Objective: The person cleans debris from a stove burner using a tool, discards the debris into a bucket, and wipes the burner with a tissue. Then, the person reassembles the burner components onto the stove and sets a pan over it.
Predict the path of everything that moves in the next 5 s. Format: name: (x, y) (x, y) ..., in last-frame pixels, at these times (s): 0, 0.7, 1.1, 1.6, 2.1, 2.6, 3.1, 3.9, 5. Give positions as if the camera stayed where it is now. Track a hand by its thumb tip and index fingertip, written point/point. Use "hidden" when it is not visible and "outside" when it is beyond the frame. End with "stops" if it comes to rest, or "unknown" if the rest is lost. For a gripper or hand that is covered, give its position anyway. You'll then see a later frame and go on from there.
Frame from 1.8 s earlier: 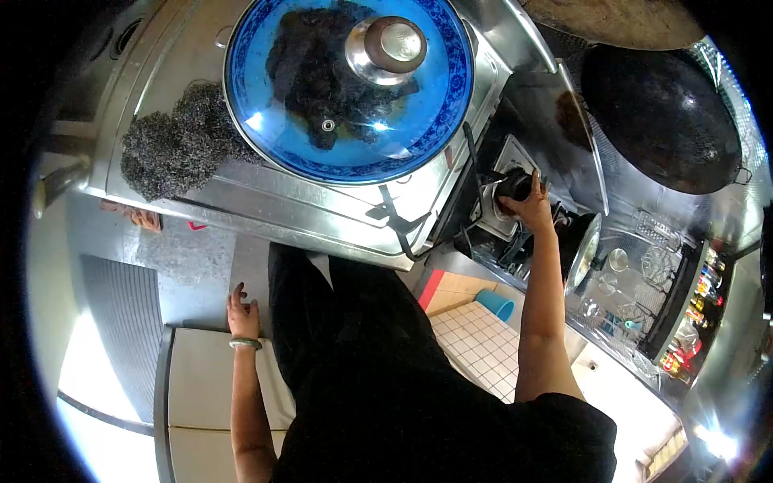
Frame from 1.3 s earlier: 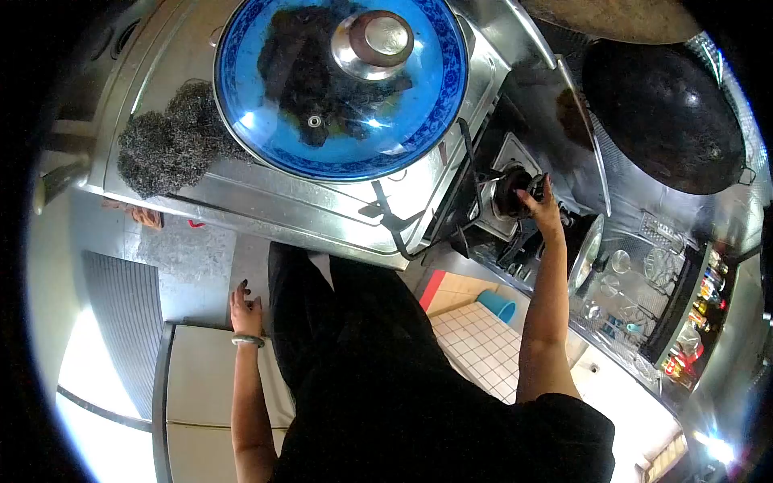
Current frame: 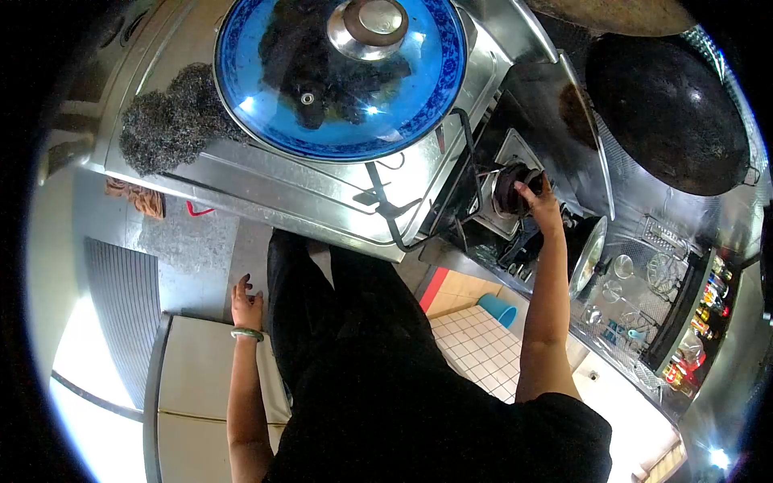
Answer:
left hand: (257, 294)/(246, 274) (263, 297)/(252, 278) (267, 298)/(256, 279) (269, 298)/(258, 279) (273, 297)/(262, 278) (277, 300)/(266, 281) (277, 304)/(266, 286) (382, 308)/(381, 295) (506, 201)/(502, 183)
right hand: (515, 187)/(540, 170) (507, 210)/(532, 166) (506, 214)/(531, 167) (508, 207)/(532, 165) (508, 210)/(536, 169) (508, 207)/(531, 166) (506, 208)/(530, 166) (542, 182)/(546, 176) (531, 188)/(541, 175)

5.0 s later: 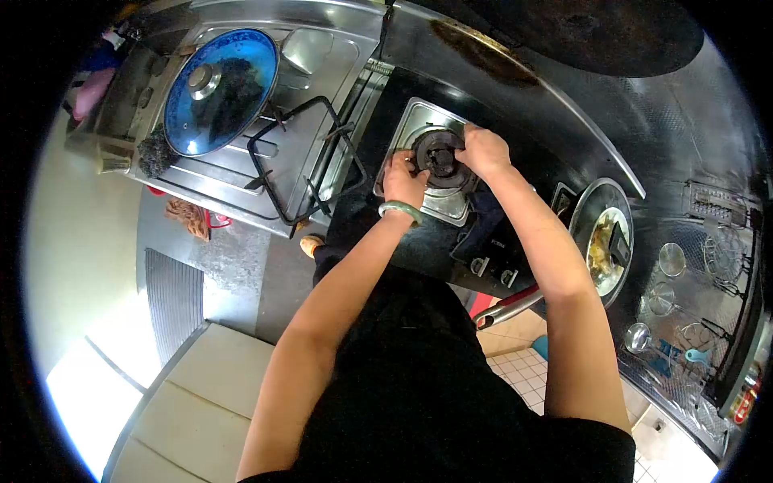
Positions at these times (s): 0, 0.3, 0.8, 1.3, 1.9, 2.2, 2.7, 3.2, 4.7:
left hand: (426, 175)/(412, 154) (425, 174)/(413, 151) (422, 175)/(414, 148) (425, 176)/(413, 150) (432, 185)/(408, 145) (434, 183)/(410, 146) (437, 188)/(411, 143) (434, 186)/(413, 142) (302, 309)/(283, 280)
right hand: (459, 153)/(470, 136) (459, 153)/(466, 134) (459, 158)/(471, 144) (458, 154)/(470, 144) (459, 172)/(469, 170) (459, 170)/(470, 165) (462, 188)/(469, 135) (459, 189)/(454, 131) (417, 175)/(432, 131)

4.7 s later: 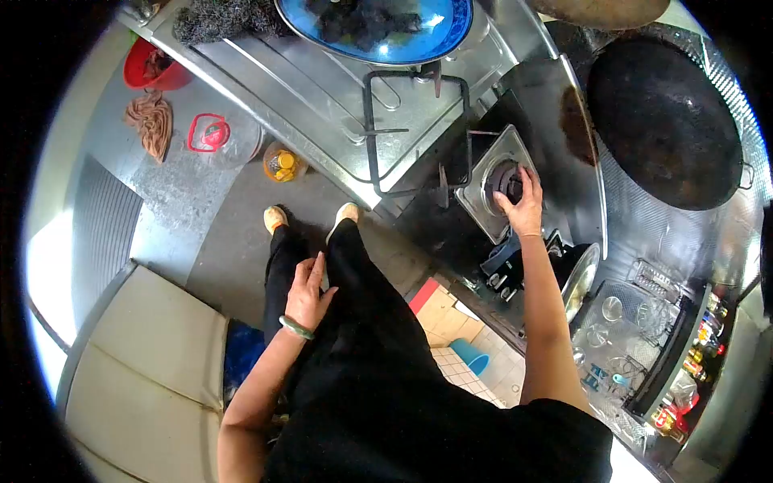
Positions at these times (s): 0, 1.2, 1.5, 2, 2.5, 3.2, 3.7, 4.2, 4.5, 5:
left hand: (332, 290)/(322, 253) (494, 229)/(488, 215) (510, 205)/(494, 198) (504, 204)/(493, 202) (504, 202)/(493, 197) (502, 202)/(491, 197) (505, 201)/(493, 199) (505, 203)/(494, 204) (505, 202)/(494, 201) (499, 200)/(490, 198)
right hand: (495, 195)/(523, 166) (525, 179)/(529, 167) (522, 181)/(530, 170) (525, 181)/(531, 172) (523, 176)/(524, 170) (532, 169)/(524, 165) (529, 161)/(520, 164) (520, 174)/(523, 167) stops

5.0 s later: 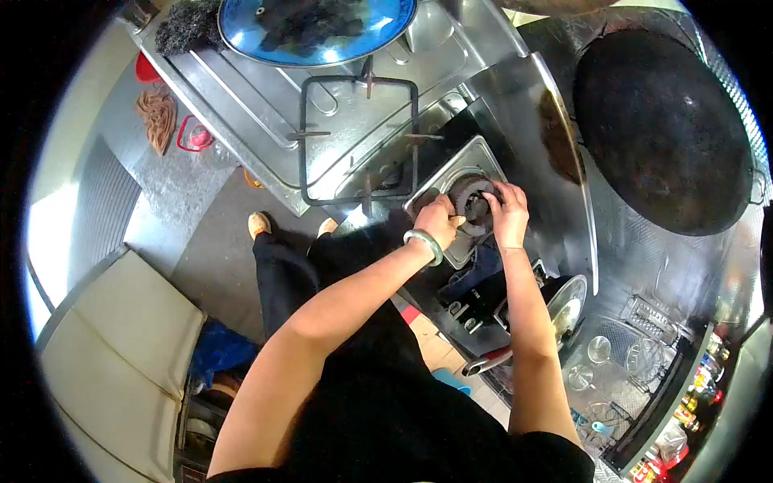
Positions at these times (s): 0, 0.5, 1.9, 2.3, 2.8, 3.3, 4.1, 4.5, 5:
round black burner cap: (473, 203) (475, 201) (488, 218) (486, 216) (485, 217) (486, 215) (484, 214) (489, 218) (488, 219)
left hand: (460, 218)/(450, 215) (465, 218)/(451, 215) (467, 237)/(513, 205) (467, 240)/(507, 202) (458, 240)/(509, 202) (467, 240)/(505, 192) (461, 238)/(504, 195) (465, 240)/(510, 201) (465, 239)/(509, 199)
right hand: (489, 194)/(497, 184) (488, 194)/(495, 184) (520, 371)/(526, 360) (519, 366)/(528, 356) (518, 390)/(521, 385) (497, 366)/(479, 357) (522, 348)/(518, 331) (526, 339)/(526, 332) (533, 340)/(533, 339)

